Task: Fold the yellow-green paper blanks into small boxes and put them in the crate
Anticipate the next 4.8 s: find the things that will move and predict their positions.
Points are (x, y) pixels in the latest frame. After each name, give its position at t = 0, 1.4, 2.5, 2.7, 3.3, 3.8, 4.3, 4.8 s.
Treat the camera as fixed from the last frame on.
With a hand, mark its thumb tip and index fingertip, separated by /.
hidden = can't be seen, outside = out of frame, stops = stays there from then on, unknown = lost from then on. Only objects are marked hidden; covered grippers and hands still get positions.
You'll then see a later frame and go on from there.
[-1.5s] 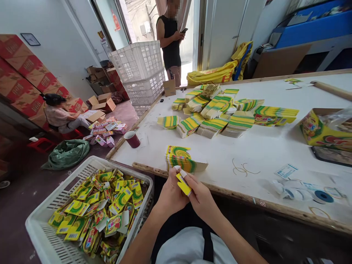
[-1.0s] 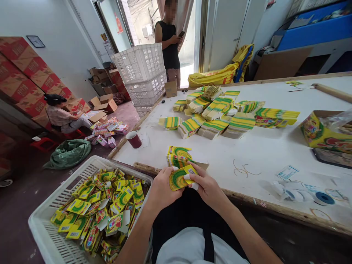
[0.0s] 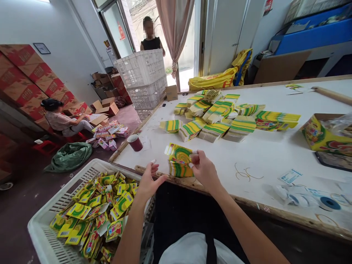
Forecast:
yellow-green paper box: (180, 155) (182, 176) (190, 185) (186, 184) (189, 184) (186, 180) stops
left hand: (167, 174)/(158, 161) (178, 173)/(177, 169) (197, 195)/(188, 173) (193, 192)/(181, 172) (187, 196)/(184, 175) (182, 189)/(181, 174) (185, 192)/(181, 173) (185, 191)/(181, 172)
right hand: (194, 165)/(191, 155) (188, 179)/(188, 178) (196, 169)/(189, 173) (199, 176)/(185, 177) (190, 184)/(183, 170) (191, 184)/(182, 173) (193, 186)/(184, 180) (190, 184)/(188, 168)

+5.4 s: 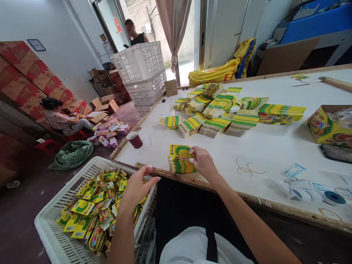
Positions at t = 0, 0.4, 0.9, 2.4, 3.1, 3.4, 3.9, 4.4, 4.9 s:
yellow-green paper box: (181, 152) (165, 179) (182, 174) (186, 180) (188, 180) (190, 183) (183, 179) (181, 180) hidden
left hand: (158, 178)/(153, 170) (153, 167)/(167, 166) (177, 172)/(174, 165) (194, 192)/(178, 168) (189, 189)/(181, 176) (191, 196)/(186, 176) (180, 188)/(178, 172) (180, 191)/(176, 175) (134, 178)/(121, 169)
right hand: (192, 159)/(189, 152) (172, 197)/(176, 180) (187, 179)/(190, 177) (197, 166)/(194, 169) (185, 182)/(182, 172) (187, 181)/(182, 168) (188, 184)/(190, 161) (187, 185)/(181, 175) (193, 160)/(189, 149)

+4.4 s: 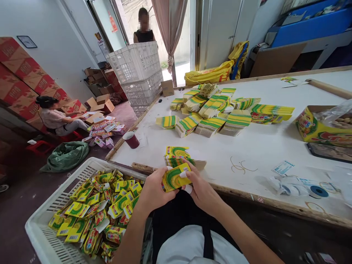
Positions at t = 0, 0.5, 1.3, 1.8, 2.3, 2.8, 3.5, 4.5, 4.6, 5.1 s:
yellow-green paper box: (177, 152) (177, 153) (163, 173) (175, 172) (179, 172) (178, 173) (185, 184) (184, 175) (182, 176) (173, 180)
left hand: (176, 189)/(173, 173) (131, 177)/(118, 168) (149, 171)/(166, 168) (168, 169)/(169, 165) (163, 168)/(163, 163) (184, 187)/(178, 172) (190, 194)/(181, 167) (181, 187)/(178, 170) (180, 186)/(179, 170) (175, 189)/(175, 172)
right hand: (184, 183)/(178, 173) (190, 158)/(185, 148) (168, 188)/(170, 175) (181, 174)/(180, 171) (195, 175)/(186, 174) (194, 175)/(183, 175) (191, 173)/(181, 177) (192, 177)/(183, 164) (190, 178)/(183, 161) (187, 185)/(180, 180)

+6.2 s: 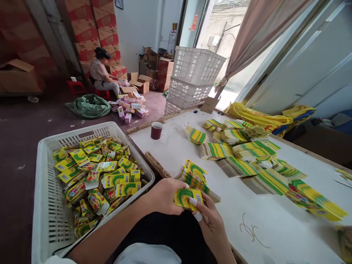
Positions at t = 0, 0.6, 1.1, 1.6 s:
yellow-green paper box: (188, 199) (194, 213) (197, 219) (197, 214)
left hand: (183, 211)/(188, 190) (190, 228)/(190, 212) (192, 234)/(193, 218) (193, 227)/(194, 209)
right hand: (196, 209)/(190, 200) (202, 225)/(199, 217) (204, 233)/(202, 223) (202, 225)/(201, 215)

